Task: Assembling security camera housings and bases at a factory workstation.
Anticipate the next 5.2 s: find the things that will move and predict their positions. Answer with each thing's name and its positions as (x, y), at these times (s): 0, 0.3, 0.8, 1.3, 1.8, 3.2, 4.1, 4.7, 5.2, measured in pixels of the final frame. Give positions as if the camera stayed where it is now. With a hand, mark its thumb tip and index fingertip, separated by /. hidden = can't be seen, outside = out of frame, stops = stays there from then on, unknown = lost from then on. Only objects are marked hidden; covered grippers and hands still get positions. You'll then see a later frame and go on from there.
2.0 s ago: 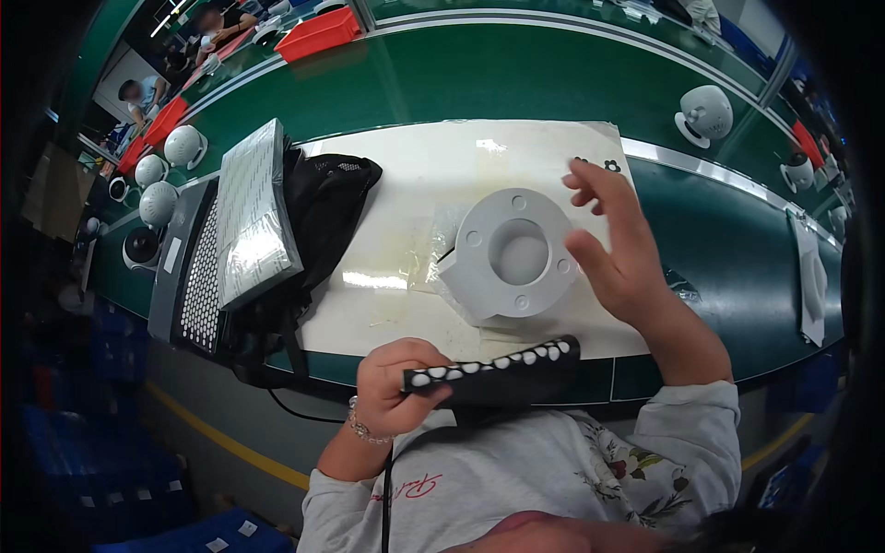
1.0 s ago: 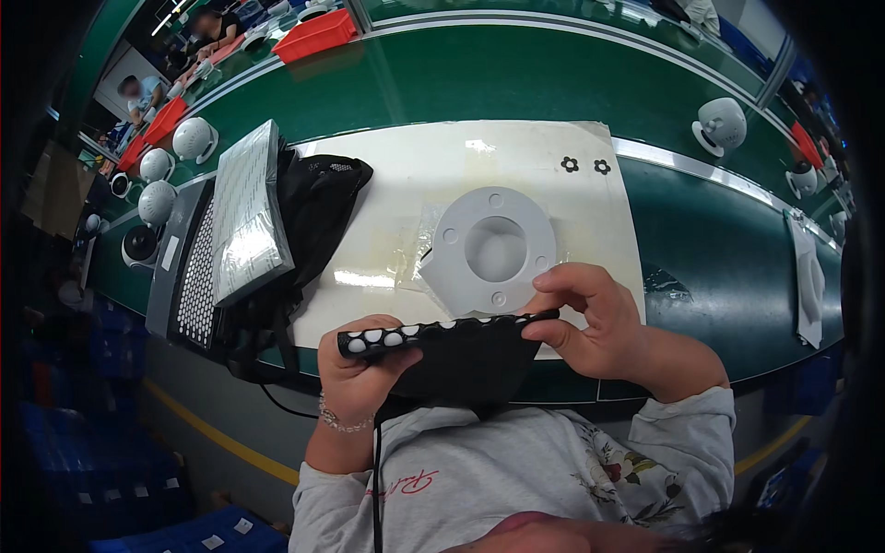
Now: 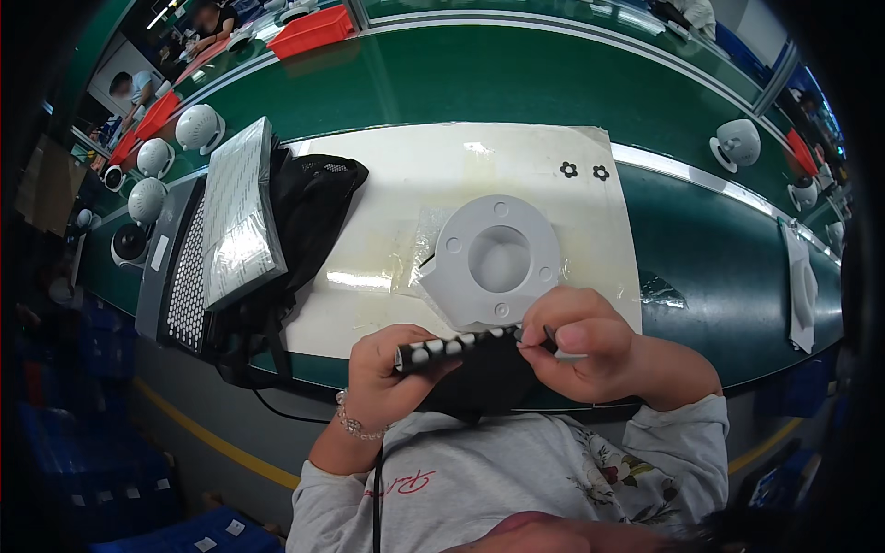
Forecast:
black sheet of adhesive pads: (473, 364) (469, 362) (499, 358) (498, 361) (504, 367) (490, 369) (497, 365) (505, 356) (509, 355)
small black round pad: hidden hidden (502, 169) (491, 198) (463, 257) (461, 248) stops
small black round pad: (550, 336) (541, 347) (528, 115) (509, 172) (465, 196) (506, 311) stops
left hand: (446, 363)/(438, 356) (446, 361)/(436, 356) (460, 367)/(466, 345) (463, 363)/(468, 345) (465, 370)/(475, 346) (477, 355)/(466, 336) (475, 358)/(461, 344) (474, 354)/(468, 339) (474, 352)/(472, 329)
right hand: (527, 349)/(550, 341) (527, 342)/(544, 336) (526, 212)/(528, 111) (519, 237)/(495, 185) (486, 257)/(472, 197) (522, 348)/(521, 332) (521, 356)/(524, 327) (555, 285)/(563, 278) (560, 282)/(564, 251)

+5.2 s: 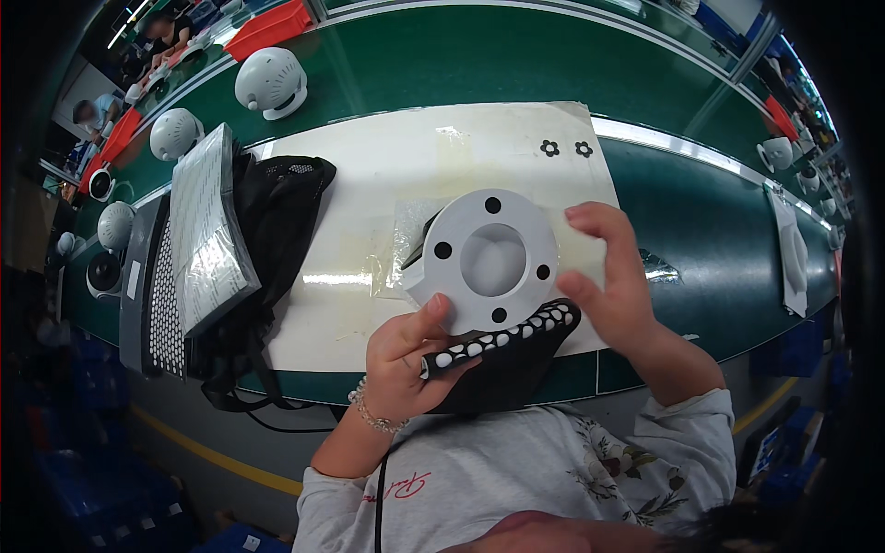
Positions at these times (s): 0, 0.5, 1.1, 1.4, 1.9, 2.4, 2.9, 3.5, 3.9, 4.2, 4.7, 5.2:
black sheet of adhesive pads: (503, 355) (430, 354) (399, 361) (407, 371) (399, 363) (461, 386) (430, 366) (434, 373) (447, 378) (471, 372) (492, 362) (496, 365)
white camera with ring base: (484, 261) (584, 73) (653, 78) stops
white camera with ring base: (271, 83) (271, 83) (271, 83) (301, 66) (375, 93) (471, 265) stops
left hand: (466, 355)/(461, 332) (397, 357)/(351, 293) (370, 368)/(349, 328) (377, 378)/(364, 365) (373, 371)/(358, 343) (424, 400)/(413, 388) (397, 372)/(373, 366) (417, 368)/(387, 366) (434, 371)/(413, 363) (440, 372)/(428, 355) (447, 371)/(450, 350) (455, 369)/(457, 347)
right hand: (553, 277)/(555, 242) (604, 87)/(605, 84) (360, 110)/(364, 108) (316, 124)/(320, 104) (419, 59)/(427, 55) (531, 262)/(533, 202) (505, 348)/(499, 314) (500, 355)/(502, 352) (484, 362)/(487, 361) (524, 297)/(536, 257) (532, 229)/(514, 146) (468, 252)/(447, 172)

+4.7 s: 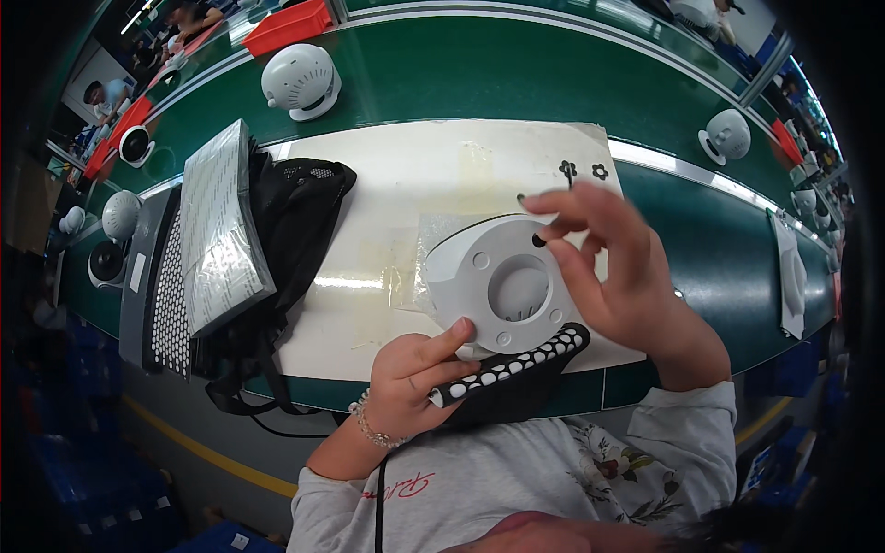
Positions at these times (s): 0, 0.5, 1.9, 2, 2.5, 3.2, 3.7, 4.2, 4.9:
small black round pad: (538, 241) (541, 238) (541, 238) (541, 238) (541, 238) (541, 238) (541, 238) (541, 238) (535, 221)
right hand: (564, 252)/(560, 172) (502, 271)/(490, 191) (511, 261)/(498, 191) (507, 259)/(493, 192) (534, 301)/(500, 277) (523, 369)/(530, 335) (547, 362)/(548, 359) (570, 328)/(570, 310) (574, 281)/(548, 271)

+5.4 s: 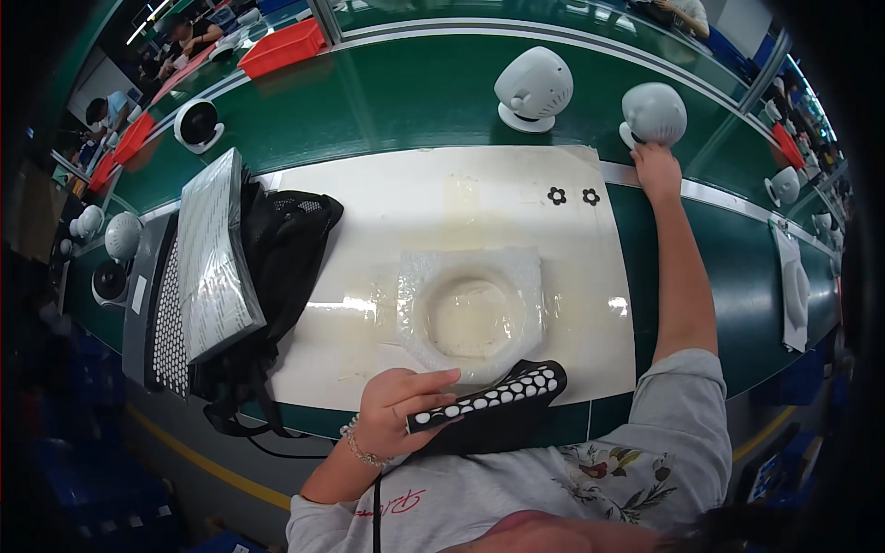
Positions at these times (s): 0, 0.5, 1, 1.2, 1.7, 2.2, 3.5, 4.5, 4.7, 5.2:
black sheet of adhesive pads: (491, 406) (489, 403) (489, 410) (488, 418) (460, 436) (470, 449) (475, 436) stops
white camera with ring base: (653, 116) (750, 217) stops
white camera with ring base: (534, 88) (555, 86) (555, 149) (501, 305) (465, 334) stops
left hand: (448, 417)/(446, 402) (451, 410)/(446, 392) (450, 419)/(450, 394) (447, 425)/(446, 408) (442, 425)/(431, 415) (457, 420)/(449, 411) (461, 418)/(451, 410) (466, 420)/(455, 411) stops
right hand: (632, 145)/(638, 138) (521, 133)/(529, 117) (613, 121)/(603, 114) (578, 230)/(563, 191) (510, 417)/(506, 404) (475, 436)/(469, 429) (471, 426)/(455, 422) (473, 428)/(469, 434) (477, 430)/(463, 434) (499, 420)/(500, 422)

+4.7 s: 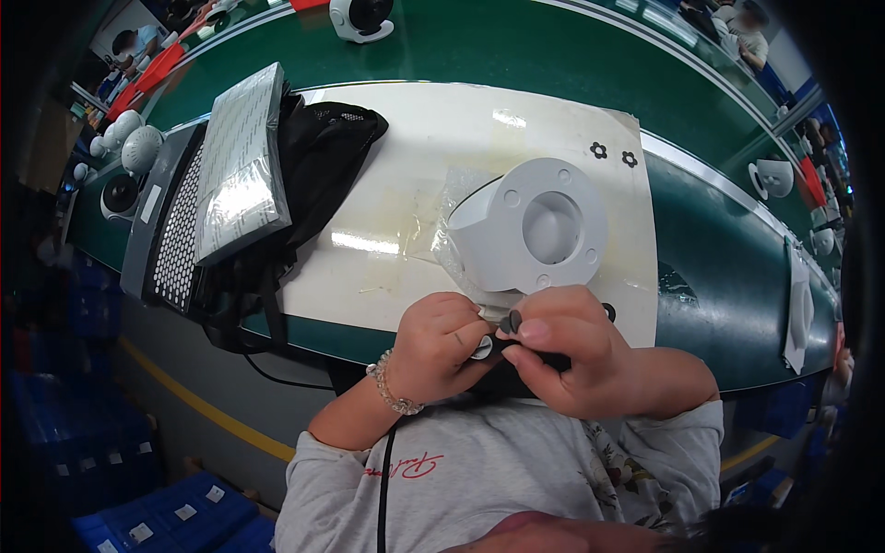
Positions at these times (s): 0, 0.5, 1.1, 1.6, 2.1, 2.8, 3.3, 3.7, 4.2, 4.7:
black sheet of adhesive pads: (512, 362) (512, 357) (537, 341) (533, 342) (536, 346) (522, 347) (522, 344) (533, 338) (531, 338) (519, 337)
white camera with ring base: (528, 227) (528, 227) (528, 227) (528, 227) (528, 227) (528, 227) (528, 227) (528, 227) (528, 227) (620, 148)
left hand: (496, 348)/(489, 335) (495, 348)/(491, 334) (483, 345)/(491, 323) (479, 346)/(486, 326) (479, 347)/(489, 325) (490, 342)/(483, 322) (494, 339)/(478, 320) (489, 338)/(478, 318) (489, 340)/(460, 333) (478, 343)/(472, 320)
right hand: (516, 349)/(522, 330) (540, 340)/(569, 313) (582, 188)/(595, 87) (591, 227)/(618, 114) (534, 218)/(512, 138) (551, 294)/(560, 290) (548, 327)/(556, 298) (593, 284)/(596, 279) (616, 290)/(603, 264) (673, 152)/(655, 147)

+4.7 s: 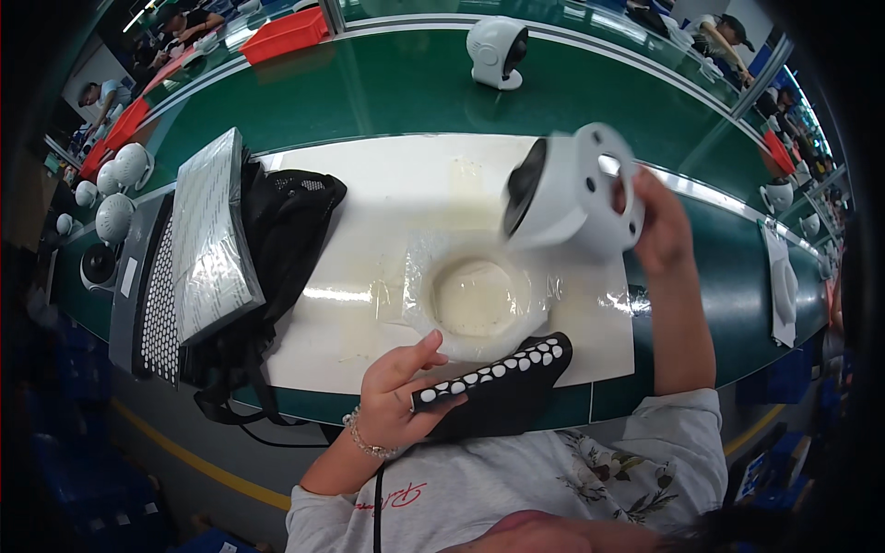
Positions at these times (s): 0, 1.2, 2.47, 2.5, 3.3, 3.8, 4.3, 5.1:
black sheet of adhesive pads: (495, 387) (504, 386) (463, 406) (464, 404) (480, 407) (505, 395) stops
white camera with ring base: (574, 191) (726, 175) stops
white camera with ring base: (498, 53) (538, 65) (491, 305) stops
left hand: (457, 397)/(447, 378) (464, 406)/(457, 388) (433, 393)/(407, 386) (433, 398)/(409, 391) (450, 406)/(432, 400) (457, 403)/(461, 388) stops
right hand: (631, 177)/(611, 175) (543, 78)/(557, 77) (528, 392)/(541, 367) (531, 392)/(546, 363) (524, 385)/(552, 372) (549, 266)/(587, 172) (550, 290)/(568, 268) (556, 268)/(586, 191)

